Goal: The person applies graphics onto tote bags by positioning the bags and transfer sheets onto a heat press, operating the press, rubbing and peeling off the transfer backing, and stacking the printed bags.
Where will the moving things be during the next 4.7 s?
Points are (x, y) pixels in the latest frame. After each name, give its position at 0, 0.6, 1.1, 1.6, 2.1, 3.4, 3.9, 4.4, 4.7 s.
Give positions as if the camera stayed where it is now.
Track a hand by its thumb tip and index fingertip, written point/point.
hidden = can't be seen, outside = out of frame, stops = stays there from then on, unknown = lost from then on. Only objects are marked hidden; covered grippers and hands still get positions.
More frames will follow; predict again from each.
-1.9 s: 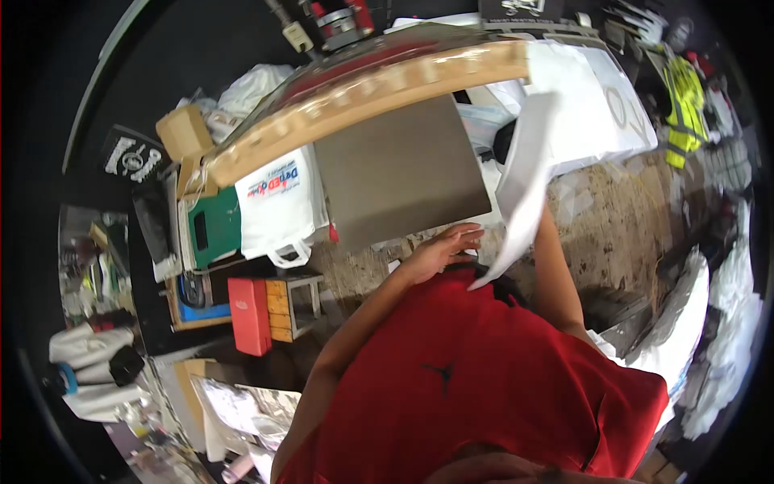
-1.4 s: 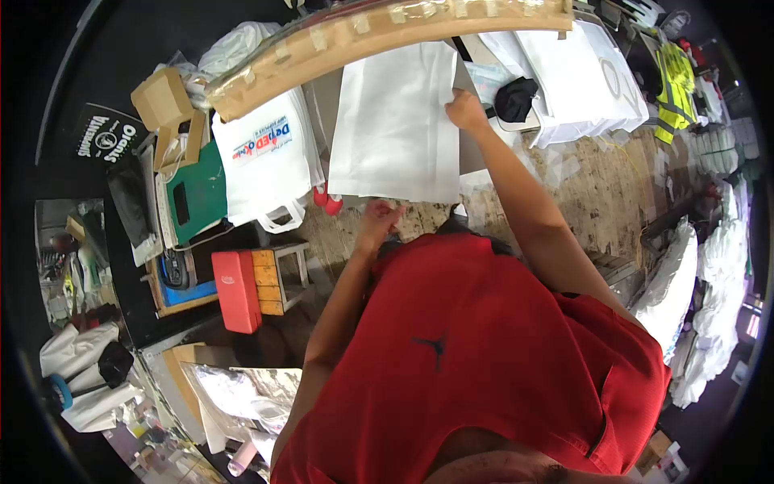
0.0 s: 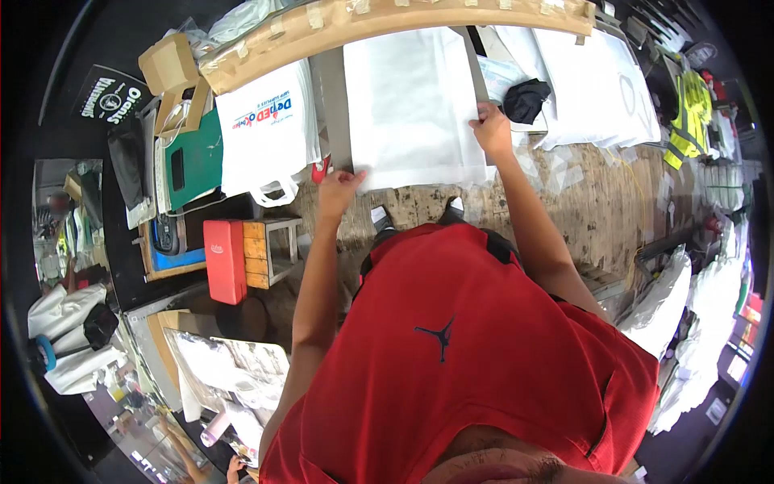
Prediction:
white tote bag: (411, 106) (408, 110) (416, 111) (422, 101) (424, 85) (419, 109) (419, 109) (419, 109) hidden
red heat press lid with handle: (381, 15) (381, 15) (381, 15) (381, 15) (381, 15) (381, 15) (381, 15) (412, 51) (417, 82)
left hand: (360, 171)/(349, 177) (365, 145)/(351, 151) (361, 147)/(350, 153) (359, 147)/(348, 151) (448, 113)/(442, 89) (366, 109)/(344, 86) unknown
right hand: (470, 119)/(481, 103) (468, 109)/(477, 105) (467, 109)/(477, 108) (468, 109)/(476, 109) (468, 107)/(477, 108) (434, 152)/(445, 103) (437, 147)/(441, 105) (438, 169)/(437, 151) (518, 220)/(527, 220)

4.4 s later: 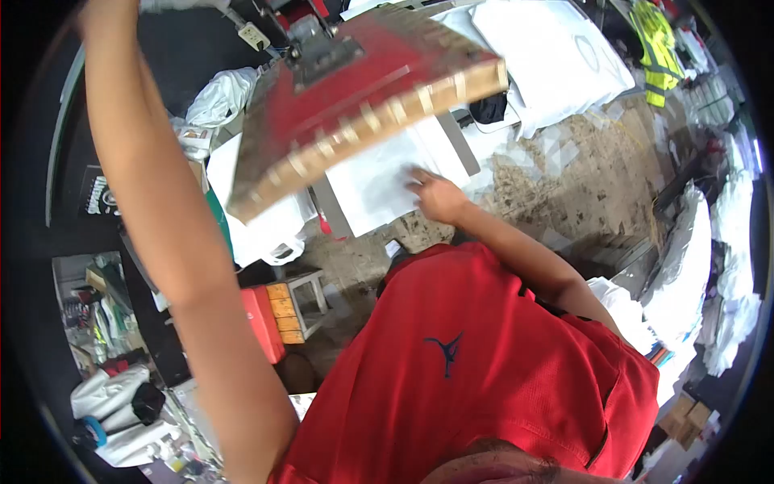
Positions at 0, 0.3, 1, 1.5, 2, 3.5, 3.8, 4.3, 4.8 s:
red heat press lid with handle: (357, 97) (385, 114) (382, 136) (384, 128) (387, 126) (347, 132) (341, 139) (339, 125) (357, 114)
logo transfer sheet: hidden hidden hidden hidden (445, 84) (321, 115) (330, 112) (316, 103) (497, 105)
right hand: (418, 196)/(413, 180) (511, 220)/(520, 217) (471, 85)/(481, 83) (458, 83)/(479, 76) (466, 78)/(471, 74) (374, 149)/(375, 126) (379, 140)/(381, 118) (375, 122)/(380, 111) (601, 154)/(614, 138)

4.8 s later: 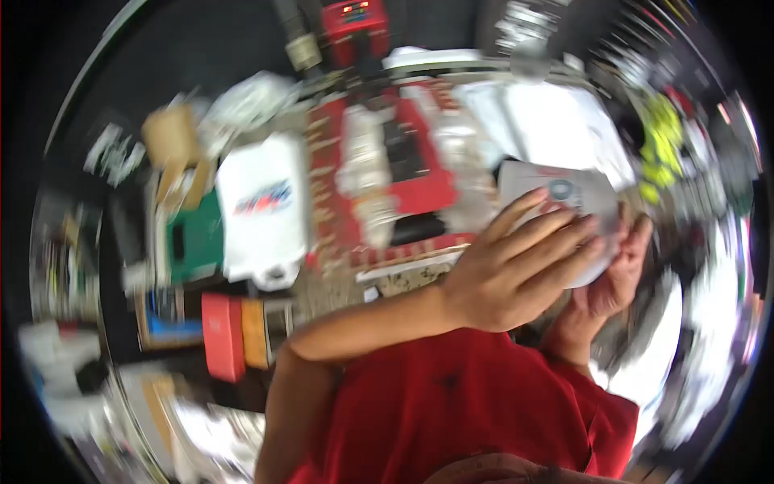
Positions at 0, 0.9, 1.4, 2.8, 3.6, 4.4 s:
logo transfer sheet: (559, 206) (499, 324) (473, 271) (405, 189) stops
left hand: (559, 269)/(593, 240) (518, 315)/(535, 317) (466, 256)/(469, 254) (395, 201)/(396, 180) (432, 199)/(423, 174) (437, 204)/(428, 178)
right hand: (618, 252)/(625, 240) (510, 332)/(495, 345) (500, 319)/(498, 340) (434, 167)/(436, 161) (447, 167)/(453, 166) (450, 166)/(458, 166)

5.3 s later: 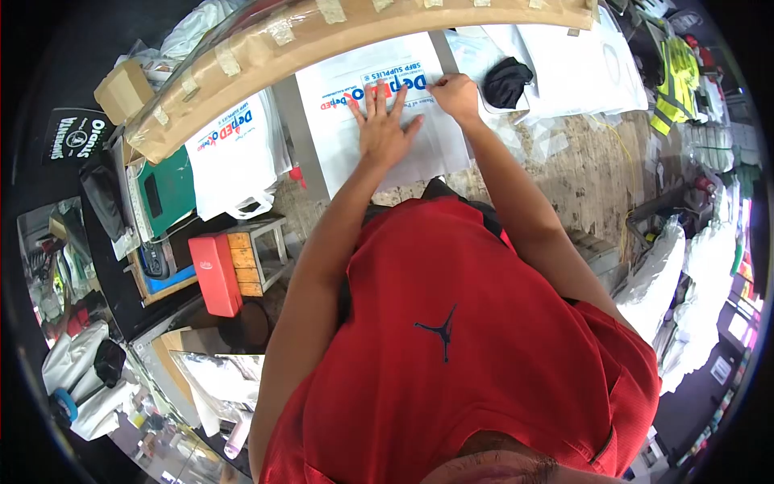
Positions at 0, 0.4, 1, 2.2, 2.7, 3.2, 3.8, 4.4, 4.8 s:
red heat press lid with handle: (327, 12) (327, 12) (327, 12) (327, 12) outside (354, 55) (367, 79) stops
right hand: (427, 84)/(437, 84) (428, 85)/(438, 82) (412, 104)/(413, 81) unknown

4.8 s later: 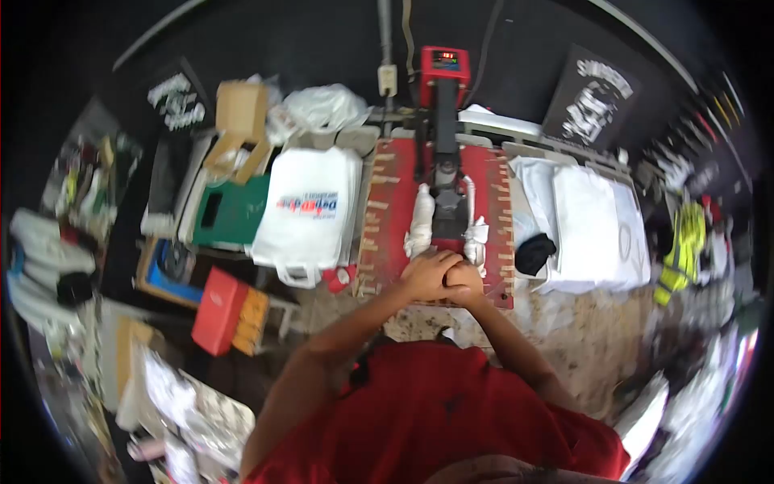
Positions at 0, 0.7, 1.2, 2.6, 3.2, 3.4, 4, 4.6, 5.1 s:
red heat press lid with handle: (438, 218) (436, 210) (444, 219) (445, 225) (445, 225) (445, 225) (445, 225) (444, 222) (446, 233)
black cloth: (533, 253) (533, 253) (533, 253) (529, 236) (441, 252) (438, 253) (453, 266) (428, 284) (433, 287)
left hand: (465, 288)/(462, 256) (465, 288)/(464, 255) (463, 290)/(459, 255) (461, 260)/(459, 251) (451, 257)/(442, 246) (441, 250)/(432, 245) (443, 264)/(446, 242) (453, 198)/(430, 199) (447, 187)/(429, 201)
right hand: (443, 282)/(449, 277) (437, 286)/(443, 282) (435, 292)/(445, 285) (544, 248)/(543, 233) (455, 264)/(462, 245) (445, 267)/(456, 260) (454, 268)/(450, 242) (425, 296)/(433, 264) (428, 296)/(441, 269)

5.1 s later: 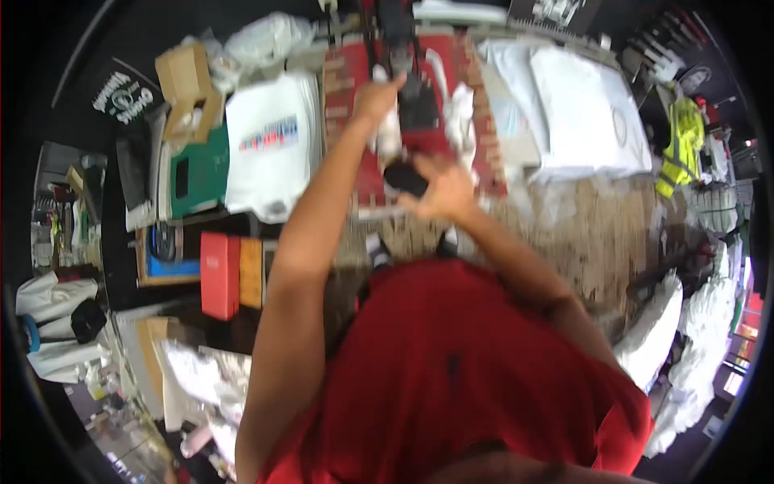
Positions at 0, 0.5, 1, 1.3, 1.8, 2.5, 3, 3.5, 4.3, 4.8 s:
black cloth: (406, 179) (477, 242) (476, 215) (483, 242) (420, 181) hidden hidden (455, 156) (407, 162) (363, 174)
left hand: (403, 72)/(389, 92) (375, 241)/(379, 248) (363, 208)/(363, 212) (365, 238)/(363, 245) (369, 222)/(359, 223) (377, 216)/(371, 218) (378, 216)/(373, 217) (364, 210)/(358, 204) (366, 199)/(359, 188) (365, 200)/(361, 188)
right hand: (402, 191)/(410, 156) (474, 248)/(469, 237) (471, 216)/(470, 209) (473, 244)/(477, 223) (405, 158)/(396, 147) (437, 149)/(435, 131) (353, 145)/(355, 139) (442, 154)/(443, 149) (405, 164)/(401, 151) (364, 176)/(352, 172)

